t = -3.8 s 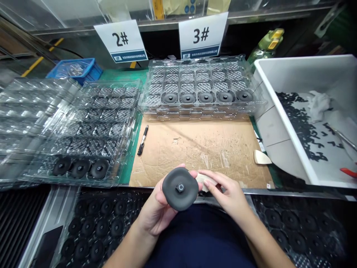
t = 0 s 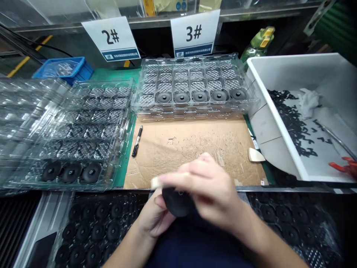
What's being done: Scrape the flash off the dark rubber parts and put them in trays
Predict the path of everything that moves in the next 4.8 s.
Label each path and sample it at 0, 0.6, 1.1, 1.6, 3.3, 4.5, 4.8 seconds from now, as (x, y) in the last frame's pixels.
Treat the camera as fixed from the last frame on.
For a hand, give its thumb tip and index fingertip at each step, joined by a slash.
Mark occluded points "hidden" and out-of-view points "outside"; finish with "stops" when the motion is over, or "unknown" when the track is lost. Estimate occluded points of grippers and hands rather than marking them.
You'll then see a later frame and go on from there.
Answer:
dark rubber disc with metal center: (179, 197) (182, 199) (182, 200) (181, 194) (174, 188) (173, 186) (173, 185)
white wedge-shaped sponge: (159, 182) (203, 174) (190, 183) (179, 178) (181, 180) (178, 175) (209, 168)
left hand: (172, 195)/(190, 176) (166, 204)/(191, 177) (173, 200)/(191, 184) (173, 196)/(190, 181) (165, 197)/(181, 169) unknown
right hand: (188, 185)/(162, 183) (220, 184)/(204, 173) (201, 183)/(182, 184) (199, 186)/(177, 185) (197, 201)/(176, 186) (196, 183)/(177, 177) (211, 166)/(204, 157)

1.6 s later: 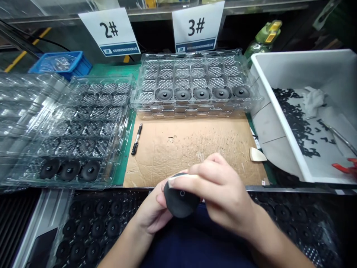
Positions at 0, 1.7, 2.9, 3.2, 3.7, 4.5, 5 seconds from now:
dark rubber disc with metal center: (181, 196) (174, 189) (173, 187) (173, 187) (175, 189) (177, 193) (180, 189)
white wedge-shaped sponge: (180, 179) (182, 181) (179, 176) (210, 168) (206, 182) (206, 185) (184, 189)
left hand: (173, 197)/(191, 182) (165, 199)/(182, 169) unknown
right hand: (200, 187)/(177, 186) (199, 203)/(177, 188) (197, 185)/(178, 178) (212, 166)/(206, 156) (206, 179)/(199, 171) (204, 182)/(197, 174) (211, 193)/(196, 179)

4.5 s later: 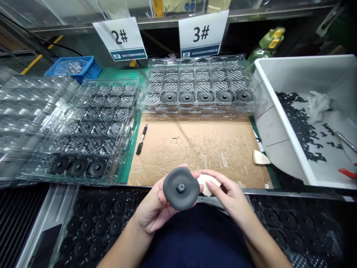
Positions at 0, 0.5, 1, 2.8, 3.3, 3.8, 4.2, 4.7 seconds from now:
dark rubber disc with metal center: (181, 188) (184, 186) (179, 177) (184, 184) (177, 189) (171, 183) (180, 179) (177, 181)
white wedge-shaped sponge: (208, 184) (188, 184) (204, 164) (219, 171) (167, 190) (202, 161) (216, 162) (169, 187)
left hand: (170, 194)/(186, 168) (180, 186)/(186, 165) (172, 181)/(179, 161) (180, 189)/(189, 166) (177, 184)/(188, 179) (162, 189)/(176, 163) (177, 188)/(182, 162) (176, 186)/(180, 163)
right hand: (207, 181)/(200, 174) (213, 189)/(199, 174) (205, 167)/(196, 159) (219, 172)/(213, 161) (190, 194)/(166, 193) (205, 165)/(195, 158) (211, 169)/(205, 152) (187, 199)/(171, 185)

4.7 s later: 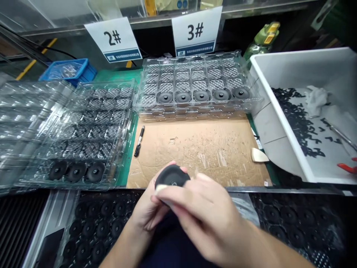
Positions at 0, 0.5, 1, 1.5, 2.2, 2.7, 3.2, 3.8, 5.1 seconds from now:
dark rubber disc with metal center: (173, 183) (174, 189) (179, 191) (180, 196) (178, 176) (177, 181) (178, 183) (179, 186) (188, 201)
white wedge-shaped sponge: (164, 191) (202, 158) (217, 171) (169, 177) (170, 184) (198, 179) (160, 187) (201, 157) (204, 155)
left hand: (171, 189)/(176, 165) (169, 194)/(179, 169) (176, 197)/(185, 170) (177, 192)/(189, 174) (172, 186)/(179, 163) (171, 189)/(175, 163) unknown
right hand: (182, 202)/(166, 189) (205, 158)/(197, 149) (218, 172)/(211, 160) (192, 195)/(170, 185) (186, 199)/(171, 181) (200, 186)/(185, 175) (187, 185)/(166, 181) (204, 159)/(200, 150) (200, 210)/(195, 199)

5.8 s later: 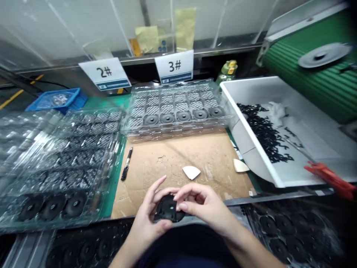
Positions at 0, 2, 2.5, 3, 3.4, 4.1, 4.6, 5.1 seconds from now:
white wedge-shaped sponge: (191, 173) (191, 173) (191, 173) (191, 173) (191, 173) (191, 173) (188, 165) (166, 230)
dark rubber disc with metal center: hidden (319, 61) (295, 69) (229, 140) (172, 167) (169, 163) (166, 179) (167, 212)
right hand: (179, 206)/(177, 201) outside (288, 73)/(297, 43) (217, 146)/(217, 120) (159, 182)/(168, 146) (193, 164)/(195, 154) (185, 171)/(180, 161) (173, 233)/(157, 217)

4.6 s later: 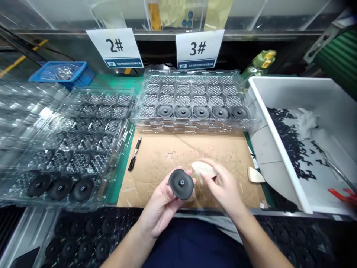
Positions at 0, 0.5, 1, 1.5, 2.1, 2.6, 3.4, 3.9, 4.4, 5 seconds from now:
white wedge-shaped sponge: (204, 170) (186, 250) (214, 227) (168, 220) (201, 184) (176, 205) (207, 195) (192, 214) (194, 204) (198, 205)
dark rubber disc with metal center: (181, 184) (186, 226) (195, 238) (186, 236) (173, 217) (170, 219) (177, 212) (191, 229) (191, 223) (191, 225)
left hand: (176, 187)/(182, 169) (192, 235)/(190, 200) (191, 261)/(193, 206) (187, 237)/(193, 210) (161, 225)/(177, 195) (164, 222)/(175, 194) (166, 222)/(177, 190) (183, 227)/(192, 195) (183, 226)/(191, 196) (183, 229)/(195, 198)
right hand: (202, 177)/(197, 165) (200, 261)/(183, 242) (222, 258)/(204, 238) (198, 228)/(178, 218) (199, 198)/(188, 184) (183, 212)/(162, 213) (209, 196)/(201, 187) (218, 228)/(199, 218) (210, 222)/(191, 214) (210, 216)/(189, 210)

